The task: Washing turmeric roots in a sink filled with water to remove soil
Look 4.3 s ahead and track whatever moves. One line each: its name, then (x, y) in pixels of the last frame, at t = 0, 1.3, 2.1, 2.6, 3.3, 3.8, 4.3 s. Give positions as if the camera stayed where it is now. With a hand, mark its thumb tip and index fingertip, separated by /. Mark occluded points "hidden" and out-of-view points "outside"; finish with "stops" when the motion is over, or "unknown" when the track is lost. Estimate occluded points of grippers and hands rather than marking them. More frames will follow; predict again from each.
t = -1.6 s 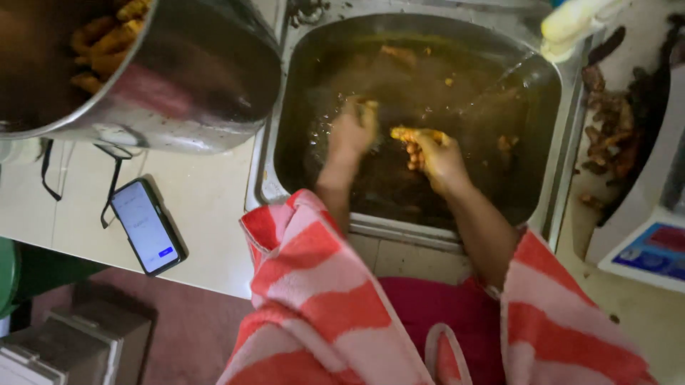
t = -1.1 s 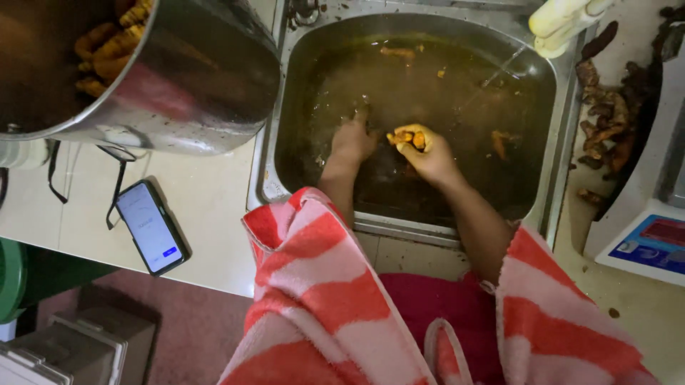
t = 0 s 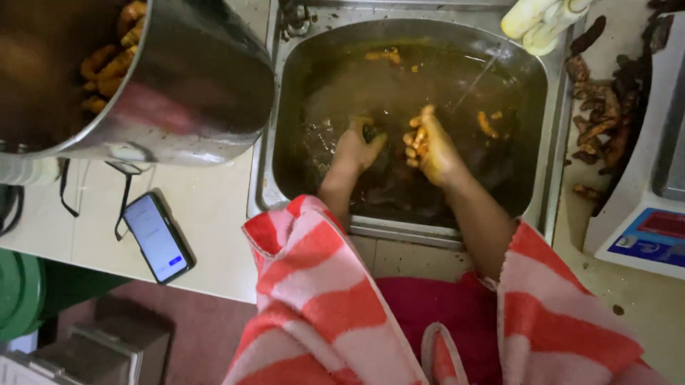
knobby orange turmeric root cluster: (417, 142) (427, 150) (424, 150) (431, 147) (424, 148) (427, 145) (426, 137)
steel wool scrubber: (369, 133) (411, 146) (408, 143) (413, 134) (407, 136) (412, 137) (370, 126)
left hand: (383, 138)/(369, 122) (419, 165)/(417, 131) (406, 144)/(410, 136) (413, 145)/(422, 136) (417, 147)/(416, 133) (423, 142)/(416, 135) (383, 135)/(366, 113)
right hand: (421, 113)/(412, 125) (422, 130)/(414, 142) (420, 131)/(421, 137) (431, 129)/(426, 135) (423, 130)/(421, 136) (421, 129)/(422, 133) (425, 123)/(430, 123)

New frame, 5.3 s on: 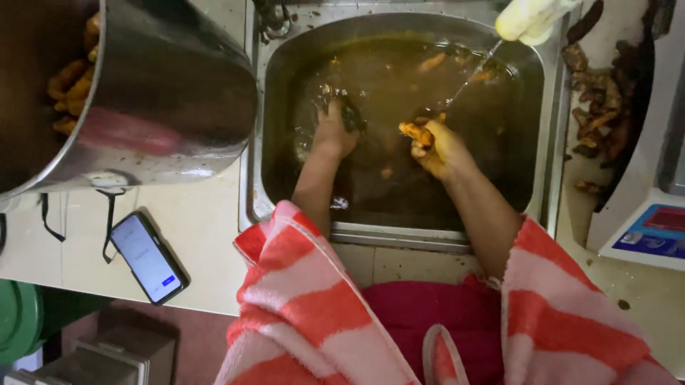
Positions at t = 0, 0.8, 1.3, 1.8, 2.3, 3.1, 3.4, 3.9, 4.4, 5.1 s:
knobby orange turmeric root cluster: (420, 134) (434, 124) (437, 117) (447, 116) (446, 120) (433, 131) (429, 127) (421, 117) (414, 130) (423, 118)
steel wool scrubber: (349, 118) (413, 125) (381, 137) (433, 136) (432, 139) (411, 128) (400, 136) (385, 126) (403, 133) (401, 135)
left hand: (358, 125)/(337, 101) (412, 127)/(404, 108) (384, 110)/(374, 109) (441, 137)/(434, 124) (431, 141)/(424, 129) (425, 140)/(417, 123) (406, 144)/(405, 120) (397, 136)/(383, 110) (408, 136)/(403, 120) (405, 143)/(405, 117)
right hand: (420, 126)/(419, 120) (445, 103)/(427, 105) (472, 96)/(440, 89) (469, 102)/(445, 99) (464, 106)/(439, 109) (435, 115)/(437, 116) (438, 104)/(437, 107) (434, 99)/(422, 106) (412, 117)/(402, 115) (410, 132)/(419, 112)

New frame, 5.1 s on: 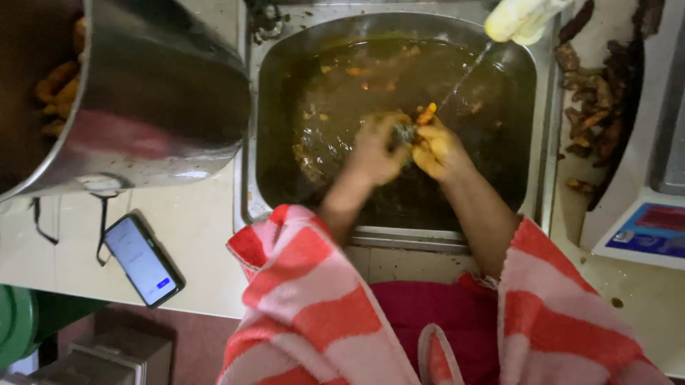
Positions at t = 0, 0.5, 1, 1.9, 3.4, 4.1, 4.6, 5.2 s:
knobby orange turmeric root cluster: (424, 119) (411, 126) (430, 127) (433, 133) (435, 127) (433, 130) (432, 134) (426, 136)
steel wool scrubber: (401, 136) (358, 108) (423, 135) (417, 135) (426, 136) (416, 135) (366, 131) (353, 123)
left hand: (406, 144)/(405, 117) (377, 105)/(355, 90) (430, 151)/(421, 123) (421, 132)/(415, 122) (418, 148)/(425, 124) (408, 144)/(421, 127) (381, 147)/(377, 120) (356, 144)/(358, 118)
right hand: (411, 132)/(419, 112) (412, 121)/(405, 115) (441, 101)/(419, 116) (443, 105)/(432, 124) (440, 105)/(425, 114) (443, 101)/(426, 118) (456, 100)/(439, 122) (430, 100)/(425, 117)

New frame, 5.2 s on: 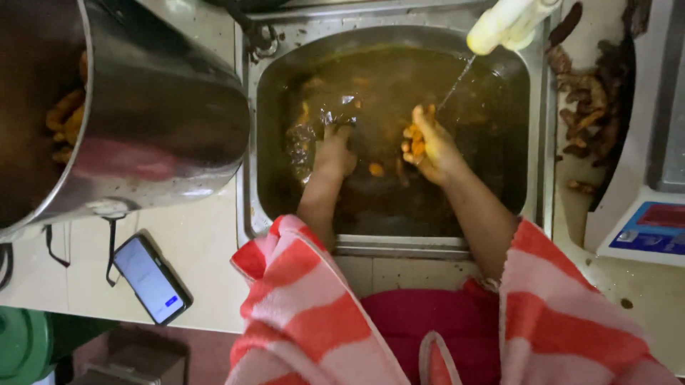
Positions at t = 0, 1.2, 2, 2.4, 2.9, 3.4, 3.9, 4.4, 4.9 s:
knobby orange turmeric root cluster: (416, 139) (396, 127) (404, 128) (400, 133) (394, 137) (402, 135) (390, 151) (409, 121) (405, 125)
steel wool scrubber: (345, 130) (383, 112) (358, 111) (346, 107) (363, 138) (339, 133) (370, 113) (360, 115) (376, 109)
left hand: (350, 151)/(350, 125) (405, 113)/(386, 98) (366, 106)/(353, 92) (360, 119)/(352, 92) (384, 141)/(388, 128) (356, 135)/(335, 114) (383, 105)/(367, 96) (371, 107)/(356, 101) (382, 124)/(383, 114)
right hand: (418, 104)/(414, 121) (397, 109)/(395, 119) (394, 137)/(393, 120) (394, 134)/(394, 122) (385, 151)/(385, 125) (389, 147)/(392, 132) (380, 155)/(384, 154) (398, 130)/(399, 117) (398, 135)/(400, 120)

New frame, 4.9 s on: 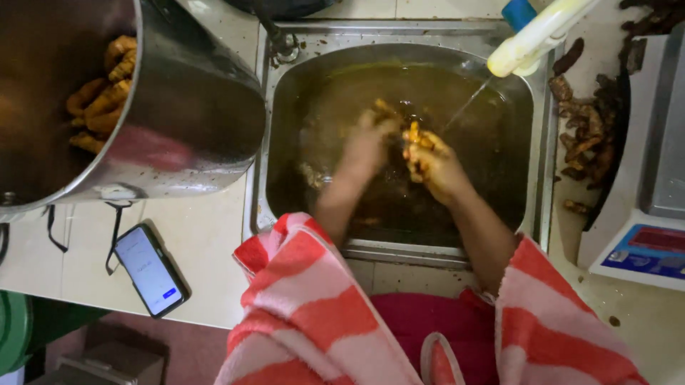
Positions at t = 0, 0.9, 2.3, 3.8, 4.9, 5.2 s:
knobby orange turmeric root cluster: (416, 143) (418, 139) (426, 153) (444, 151) (436, 120) (444, 107)
steel wool scrubber: (390, 126) (362, 132) (417, 144) (434, 152) (344, 171) (346, 164)
left hand: (394, 140)/(397, 131) (363, 149)/(367, 139) (423, 144)/(415, 131) (431, 156)/(435, 140) (357, 175)/(348, 162) (364, 163)/(358, 154)
right hand: (409, 152)/(411, 138) (398, 154)/(408, 141) (420, 134)/(411, 137) (426, 125)/(423, 136) (465, 96)/(432, 93) (479, 82)/(448, 80)

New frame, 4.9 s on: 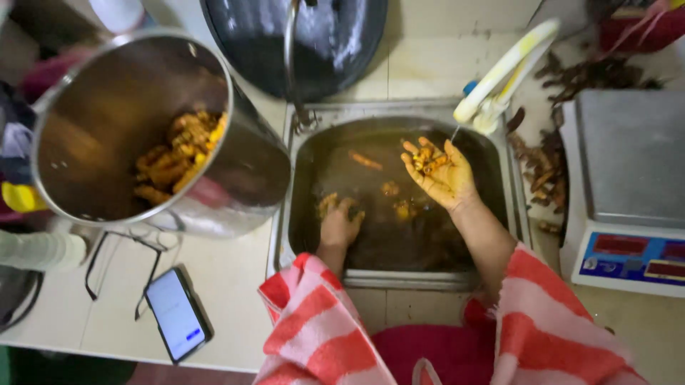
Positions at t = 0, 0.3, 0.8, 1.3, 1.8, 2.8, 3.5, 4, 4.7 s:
knobby orange turmeric root cluster: (427, 160) (432, 148) (399, 192) (416, 216) (409, 218) (413, 219) (413, 220) (414, 217) (413, 214)
steel wool scrubber: (352, 212) (355, 203) (392, 209) (396, 211) (386, 214) (378, 172) (380, 177) (377, 179) (382, 190)
left hand: (364, 215)/(355, 205) (370, 202)/(365, 195) (410, 201)/(399, 195) (406, 209)/(403, 192) (384, 195)/(383, 194) (389, 178)/(382, 160) (392, 181)/(384, 156) (387, 168)/(383, 161) (398, 192)/(395, 183)
right hand: (447, 141)/(422, 140) (456, 129)/(433, 129) (409, 186)/(409, 180) (416, 198)/(415, 198) (410, 208)/(405, 206) (414, 207)/(408, 205) (415, 208)/(408, 205) (419, 204)/(411, 199) (419, 203)/(411, 198)

